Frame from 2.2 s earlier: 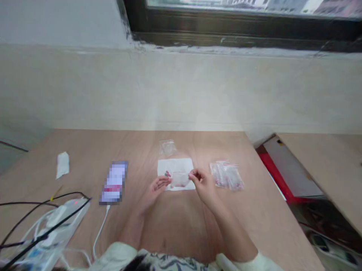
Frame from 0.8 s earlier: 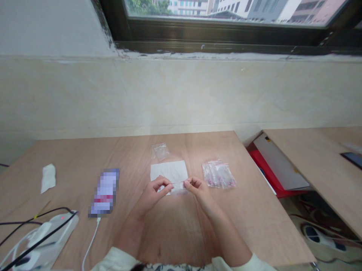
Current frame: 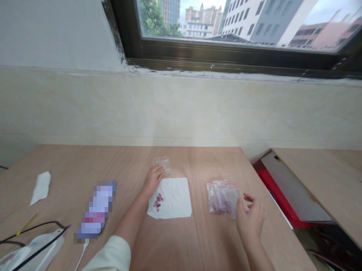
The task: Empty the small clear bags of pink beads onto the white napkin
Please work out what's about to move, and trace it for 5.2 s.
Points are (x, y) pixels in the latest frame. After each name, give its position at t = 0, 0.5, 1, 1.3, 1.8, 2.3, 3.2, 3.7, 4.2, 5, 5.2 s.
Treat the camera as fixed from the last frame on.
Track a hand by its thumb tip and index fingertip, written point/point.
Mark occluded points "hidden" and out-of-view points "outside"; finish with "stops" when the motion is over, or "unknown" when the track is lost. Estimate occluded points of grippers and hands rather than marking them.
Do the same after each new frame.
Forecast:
small clear zip bag: (162, 166) (176, 209) (172, 223) (174, 220) (172, 229) (169, 234) (150, 222) (141, 205) (145, 202) stops
left hand: (163, 173)/(167, 172) (169, 210)/(174, 198) (164, 220)/(166, 224) (165, 218)/(164, 223) (173, 222)/(171, 224) (171, 228)/(171, 234) (155, 231)/(157, 206) (148, 212)/(148, 195) (150, 208)/(149, 194) (151, 208)/(151, 194) (153, 207)/(153, 193)
right hand: (239, 198)/(243, 196) (183, 204)/(181, 207) (184, 213)/(181, 215) (187, 208)/(192, 204) (170, 216)/(174, 224) (169, 223)/(173, 226) (163, 210)/(162, 217) (165, 200)/(163, 201) (164, 199)/(162, 198) (161, 194)/(161, 196) (157, 195)/(157, 196)

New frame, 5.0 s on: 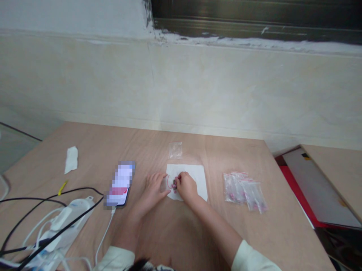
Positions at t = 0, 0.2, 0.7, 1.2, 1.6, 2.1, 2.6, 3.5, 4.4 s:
small clear zip bag: (166, 183) (167, 185) (166, 184) (166, 184) (166, 186) (166, 185) (167, 185) (165, 184) (173, 188)
left hand: (169, 190)/(169, 177) (171, 189)/(170, 177) (169, 190)/(168, 177) (169, 190)/(168, 177) (169, 191)/(169, 178) (168, 191)/(167, 179) (169, 190)/(169, 178) (167, 189)/(167, 177) (176, 188)/(173, 175)
right hand: (178, 178)/(178, 180) (175, 179)/(174, 180) (179, 179)/(177, 180) (179, 183)/(175, 179) (178, 182)/(176, 182) (176, 185)/(175, 185) (178, 182)/(178, 182) (175, 181)/(176, 181) (182, 186)/(180, 187)

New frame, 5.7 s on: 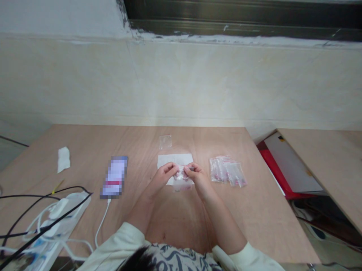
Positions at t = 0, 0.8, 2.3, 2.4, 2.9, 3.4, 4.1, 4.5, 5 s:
small clear zip bag: (181, 178) (178, 174) (237, 174) stops
small clear zip bag: (165, 142) (165, 142) (188, 186) (188, 186) (185, 183) (184, 190) (181, 191) (179, 189) (174, 191)
left hand: (179, 167)/(178, 173) (172, 163)/(174, 168) (176, 184)/(180, 182) (178, 185)/(182, 183) (179, 186)/(174, 189) (182, 190)/(178, 192) (179, 187)/(180, 193) (171, 180)/(170, 185) (166, 189)/(178, 180)
right hand: (184, 167)/(186, 171) (180, 173)/(180, 178) (189, 189)/(185, 191) (190, 189)/(186, 192) (192, 179)/(195, 177) (182, 188)/(185, 192) (180, 184)/(183, 190) (186, 185)/(187, 188) (181, 188)/(182, 192)

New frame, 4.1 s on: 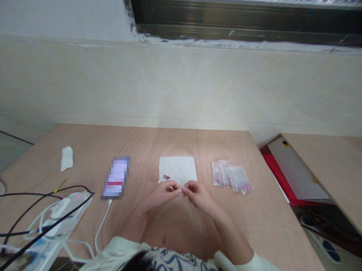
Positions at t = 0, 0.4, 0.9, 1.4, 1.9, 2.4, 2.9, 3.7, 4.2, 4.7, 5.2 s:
small clear zip bag: (182, 194) (180, 192) (175, 194) (158, 186) (158, 183) (160, 181) (159, 181) (158, 180) (156, 180) (157, 180) (159, 177)
bunch of pink beads: (166, 177) (166, 177) (166, 177) (166, 177) (166, 177) (166, 178) (164, 178) (164, 176) (161, 174) (159, 176) hidden
left hand: (181, 191)/(182, 196) (172, 183)/(172, 188) (168, 192)/(179, 183) (160, 192)/(161, 177) (159, 190)/(161, 176) (160, 189)/(161, 175) (161, 187)/(162, 174) (158, 187)/(159, 174) (157, 187)/(157, 173) (157, 185)/(158, 174) (161, 181)/(161, 170)
right hand: (182, 188)/(185, 194) (188, 189)/(189, 192) (182, 191)/(184, 195) (173, 180)/(172, 177) (170, 179)/(168, 178) (166, 180)/(165, 180) (164, 179)/(164, 179) (167, 177)/(165, 177) (162, 176)/(161, 172) (162, 176)/(160, 174) (161, 177)/(160, 176)

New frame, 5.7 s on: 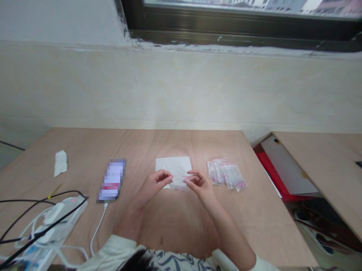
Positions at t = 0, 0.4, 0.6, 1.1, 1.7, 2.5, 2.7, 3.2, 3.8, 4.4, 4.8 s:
small clear zip bag: (179, 183) (182, 189) (182, 188) (181, 189) (238, 179) (241, 182) stops
left hand: (172, 178)/(172, 180) (175, 182)/(176, 185) (179, 185)/(179, 189) (178, 186)/(177, 191) (163, 183)/(163, 185) (159, 198)/(157, 203) (160, 198)/(157, 203) (160, 195)/(158, 200) stops
right hand: (186, 180)/(186, 176) (189, 183)/(190, 187) (186, 186)/(187, 189) (186, 185)/(189, 189) (238, 169)/(243, 172) (206, 191)/(204, 196) stops

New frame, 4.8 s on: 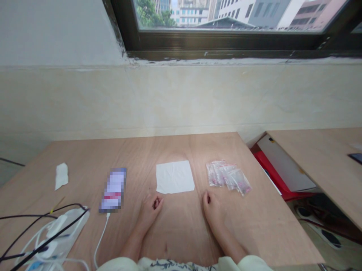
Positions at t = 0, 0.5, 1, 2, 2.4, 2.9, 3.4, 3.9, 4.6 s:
small clear zip bag: (240, 182) (240, 182) (240, 182) (240, 182) (240, 182) (240, 182) (241, 181) (252, 182) (174, 192)
left hand: (162, 199)/(160, 205) (163, 199)/(160, 205) (163, 200)/(160, 205) (162, 199)/(161, 205) (163, 199)/(161, 204) (162, 199)/(160, 205) (162, 199)/(160, 205) (159, 196)/(159, 198) (173, 191)/(167, 196)
right hand: (206, 193)/(205, 198) (206, 193)/(205, 199) (206, 193)/(205, 199) (206, 193)/(205, 199) (206, 193)/(205, 199) (206, 193)/(204, 199) (239, 189)/(238, 182) (258, 189)/(255, 184) (179, 186)/(181, 190)

